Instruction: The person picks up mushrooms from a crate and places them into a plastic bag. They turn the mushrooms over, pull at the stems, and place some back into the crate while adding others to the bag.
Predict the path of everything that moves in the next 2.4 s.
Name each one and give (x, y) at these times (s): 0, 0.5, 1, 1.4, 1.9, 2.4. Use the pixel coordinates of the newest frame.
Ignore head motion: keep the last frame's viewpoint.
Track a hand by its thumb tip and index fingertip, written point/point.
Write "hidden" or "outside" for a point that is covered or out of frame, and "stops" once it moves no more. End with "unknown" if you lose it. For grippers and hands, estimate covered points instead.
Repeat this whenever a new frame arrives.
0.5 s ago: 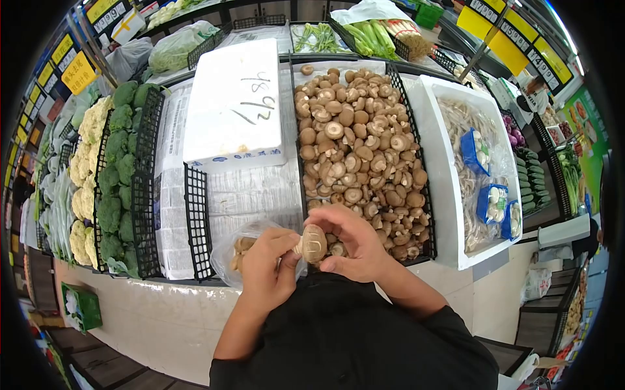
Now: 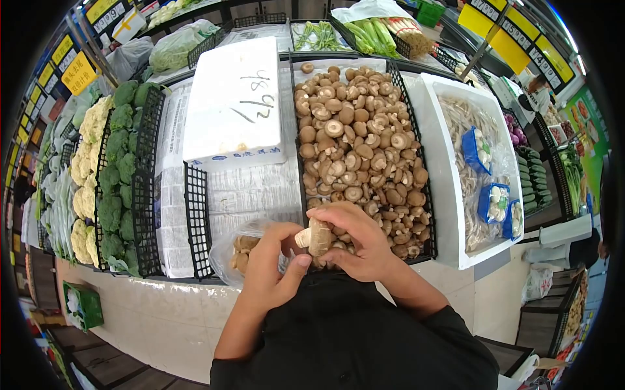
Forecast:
brown shiitake mushroom: (316, 238) (318, 241) (316, 240) (306, 241) (238, 264) hidden
clear plastic bag of mushrooms: (240, 253) (240, 253) (240, 253) (240, 253) (245, 264) (254, 259)
left hand: (307, 252)/(299, 232) (307, 250)/(304, 236) (304, 248)/(304, 231) (284, 256)/(281, 240) (238, 281)/(227, 279) (240, 269)/(233, 273)
right hand: (320, 256)/(313, 213) (319, 266)/(315, 215) (320, 262)/(315, 216) (308, 261)/(302, 218) (262, 268)/(246, 249) (292, 272)/(280, 252)

